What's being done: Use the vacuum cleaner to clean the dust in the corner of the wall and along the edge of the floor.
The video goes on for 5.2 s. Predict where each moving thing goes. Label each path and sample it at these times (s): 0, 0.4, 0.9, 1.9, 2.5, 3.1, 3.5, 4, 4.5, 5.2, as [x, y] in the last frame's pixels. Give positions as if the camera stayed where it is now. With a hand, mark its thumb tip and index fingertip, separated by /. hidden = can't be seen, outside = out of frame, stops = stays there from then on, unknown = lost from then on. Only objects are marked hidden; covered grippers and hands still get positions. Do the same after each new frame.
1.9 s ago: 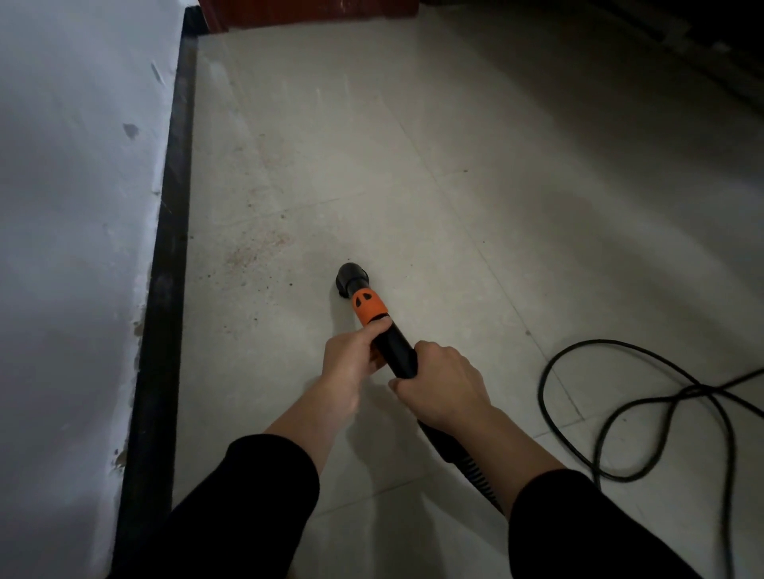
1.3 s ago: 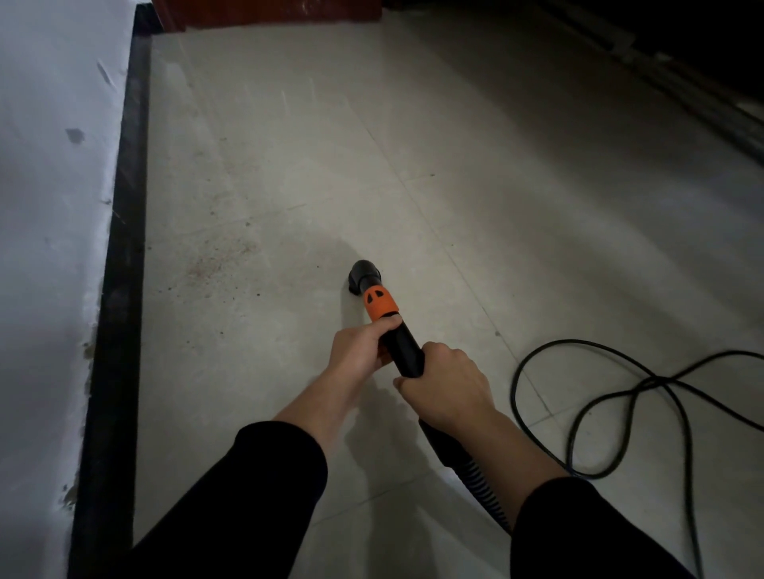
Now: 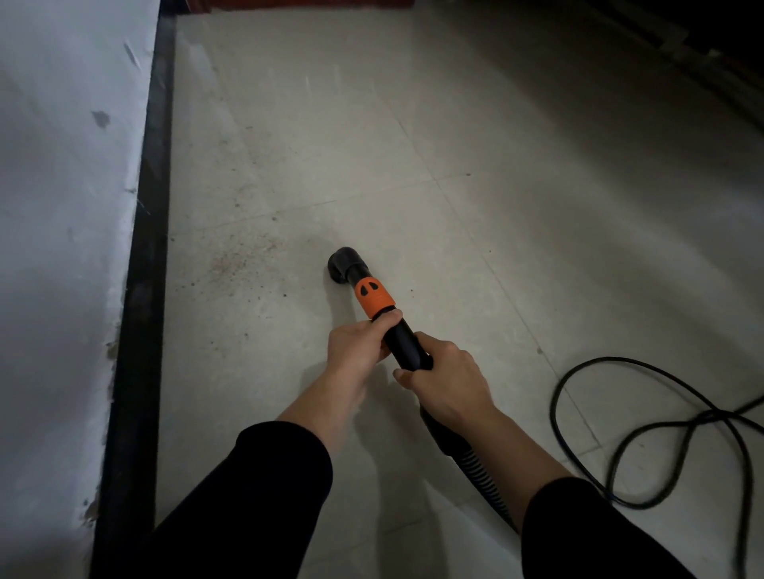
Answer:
black vacuum wand with orange collar and hose: [403, 343] [374, 355] [346, 369] [315, 399] [293, 415] [257, 421] [257, 406] [272, 382] [300, 357] [326, 340]
left hand: [401, 313]/[394, 327] [368, 325]/[359, 339] [340, 338]/[333, 351] [299, 369]/[296, 379] [272, 387]/[272, 396] [232, 388]/[238, 405] [234, 375]/[240, 392] [252, 355]/[256, 365] [280, 331]/[285, 345] [310, 316]/[311, 327]
right hand: [398, 366]/[404, 353] [370, 381]/[373, 367] [346, 399]/[350, 386] [323, 435]/[319, 414] [303, 453]/[298, 435] [263, 457]/[259, 439] [266, 439]/[261, 421] [284, 419]/[279, 396] [309, 396]/[321, 374] [334, 382]/[347, 360]

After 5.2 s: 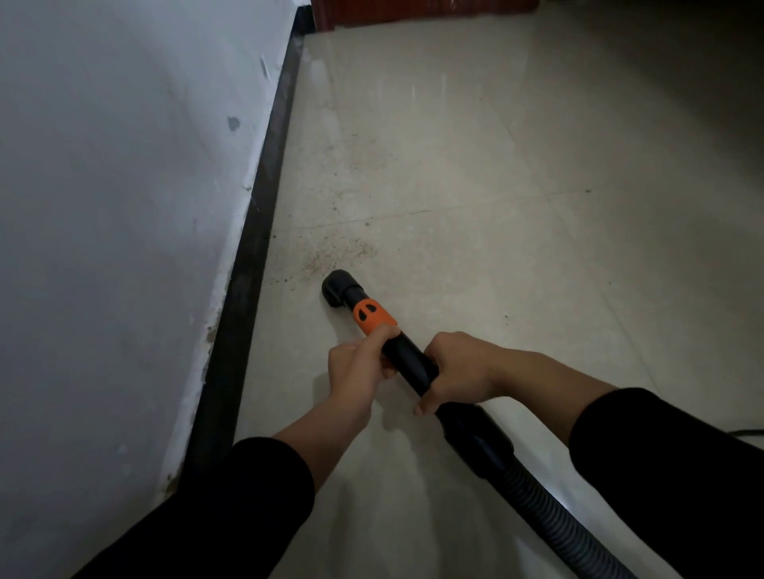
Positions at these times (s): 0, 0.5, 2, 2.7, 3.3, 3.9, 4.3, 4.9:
black vacuum wand with orange collar and hose: [409, 361] [432, 345] [500, 302] [523, 308] [441, 310] [415, 301] [402, 307] [373, 319]
left hand: [396, 331]/[395, 344] [421, 316]/[421, 329] [494, 273]/[490, 281] [517, 277]/[511, 286] [430, 279]/[425, 291] [403, 271]/[398, 283] [390, 280]/[385, 289] [355, 292]/[354, 303]
right hand: [413, 410]/[429, 387] [433, 392]/[452, 371] [495, 337]/[515, 327] [514, 344]/[532, 334] [434, 347]/[456, 334] [409, 331]/[419, 319] [400, 339]/[410, 328] [373, 352]/[379, 340]

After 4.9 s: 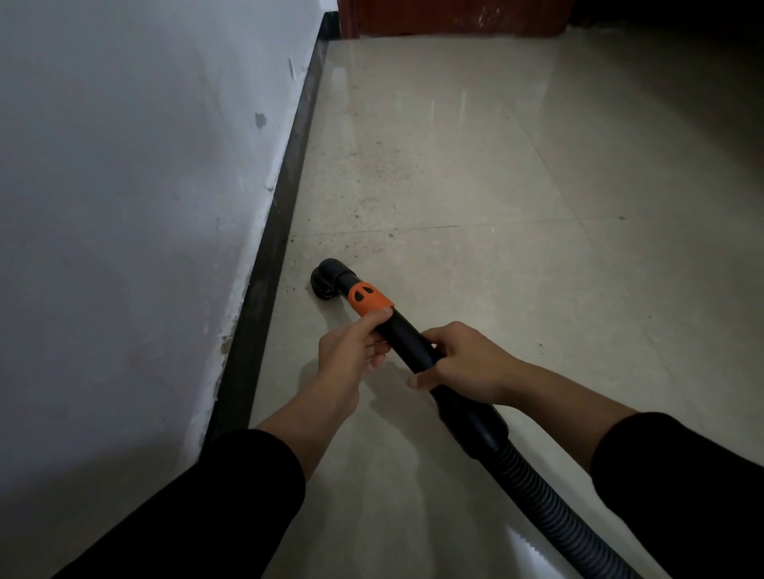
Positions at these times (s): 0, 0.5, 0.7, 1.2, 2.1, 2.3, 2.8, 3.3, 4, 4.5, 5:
black vacuum wand with orange collar and hose: [407, 341] [377, 352] [372, 356] [359, 349] [352, 322] [367, 322] [398, 317] [417, 308] [437, 288] [467, 255] [515, 240]
left hand: [389, 310]/[384, 321] [345, 312]/[350, 329] [340, 317]/[346, 334] [330, 311]/[334, 327] [327, 290]/[334, 298] [342, 289]/[348, 299] [372, 283]/[378, 294] [392, 274]/[399, 284] [414, 253]/[420, 267] [444, 224]/[444, 246] [491, 207]/[488, 229]
right hand: [407, 379]/[415, 365] [382, 391]/[385, 374] [380, 395]/[380, 377] [362, 386]/[367, 365] [360, 352]/[365, 339] [374, 353]/[381, 340] [406, 349]/[413, 336] [423, 339]/[427, 326] [442, 316]/[444, 304] [469, 281]/[477, 268] [524, 264]/[522, 253]

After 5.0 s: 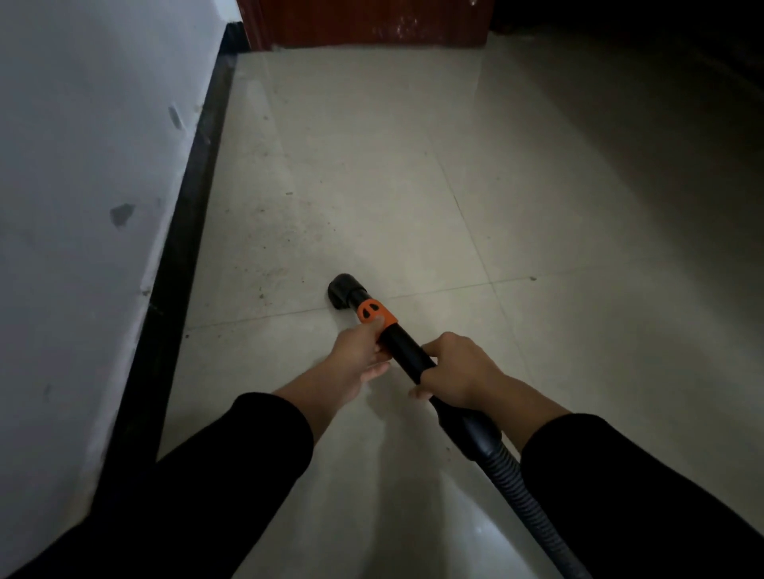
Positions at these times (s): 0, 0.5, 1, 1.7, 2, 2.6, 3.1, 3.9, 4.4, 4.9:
black vacuum wand with orange collar and hose: [408, 355] [393, 346] [399, 376] [423, 359] [405, 347] [359, 330] [344, 341] [329, 366] [307, 377] [277, 386]
left hand: [382, 317]/[386, 332] [366, 311]/[373, 324] [364, 342]/[377, 356] [398, 320]/[405, 334] [382, 311]/[389, 323] [336, 298]/[343, 309] [318, 308]/[326, 319] [296, 335]/[307, 346] [273, 348]/[280, 360] [241, 359]/[250, 369]
right hand: [413, 392]/[416, 368] [397, 383]/[396, 362] [413, 418]/[398, 384] [426, 403]/[422, 367] [409, 387]/[405, 358] [366, 368]/[362, 345] [357, 379]/[349, 352] [343, 405]/[334, 376] [321, 416]/[314, 392] [294, 423]/[283, 400]

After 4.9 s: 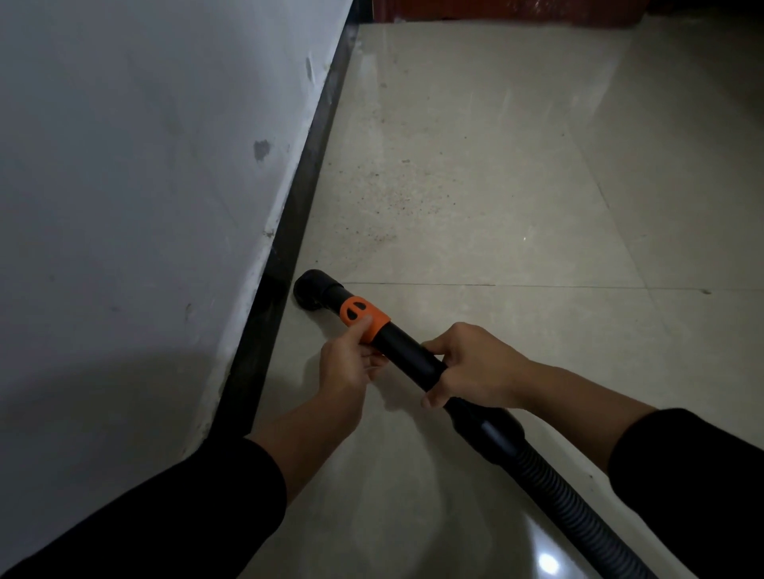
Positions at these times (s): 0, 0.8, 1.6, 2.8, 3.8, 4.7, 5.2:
black vacuum wand with orange collar and hose: [407, 356] [395, 363] [375, 329] [461, 340] [405, 304] [365, 286] [380, 286]
left hand: [369, 317]/[378, 331] [367, 323]/[367, 335] [357, 291]/[355, 303] [440, 299]/[438, 311] [391, 267]/[388, 279] [348, 256]/[350, 264] [364, 254]/[365, 260]
right hand: [426, 402]/[411, 373] [413, 407]/[400, 373] [390, 359]/[394, 346] [479, 376]/[480, 361] [423, 333]/[422, 320] [382, 310]/[382, 299] [395, 311]/[397, 300]

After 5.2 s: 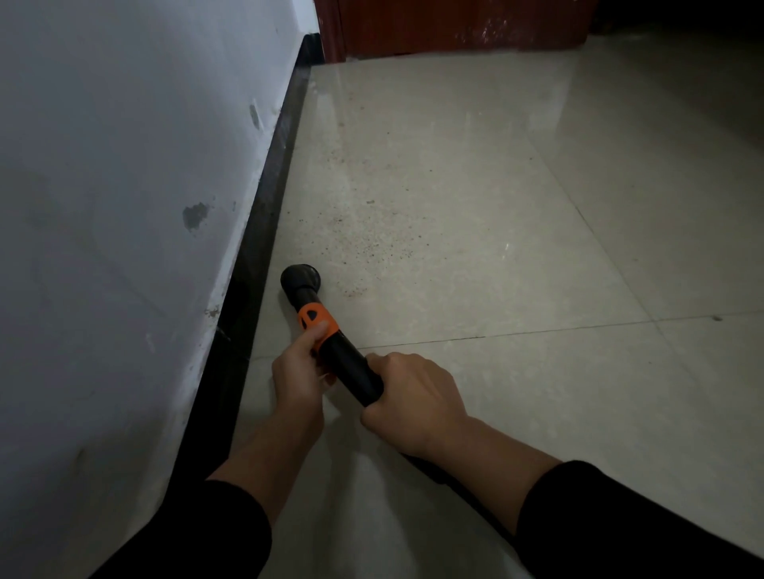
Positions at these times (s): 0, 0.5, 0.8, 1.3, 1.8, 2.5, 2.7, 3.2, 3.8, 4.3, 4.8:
black vacuum wand with orange collar and hose: [350, 367] [385, 377] [406, 377] [437, 366] [473, 365] [526, 354] [537, 342] [600, 317] [593, 298] [570, 247] [550, 262]
left hand: [328, 326]/[330, 333] [360, 334]/[361, 338] [381, 331]/[380, 337] [412, 321]/[413, 331] [451, 318]/[449, 330] [504, 316]/[498, 329] [516, 306]/[513, 318] [579, 283]/[579, 295] [576, 264]/[571, 280] [554, 228]/[541, 241] [531, 236]/[515, 252]
right hand: [371, 400]/[371, 387] [407, 417]/[408, 405] [429, 418]/[427, 405] [463, 406]/[455, 389] [497, 407]/[488, 386] [544, 390]/[534, 368] [552, 378]/[546, 359] [614, 354]/[607, 335] [605, 339]/[605, 321] [574, 277]/[581, 263] [554, 285]/[555, 271]

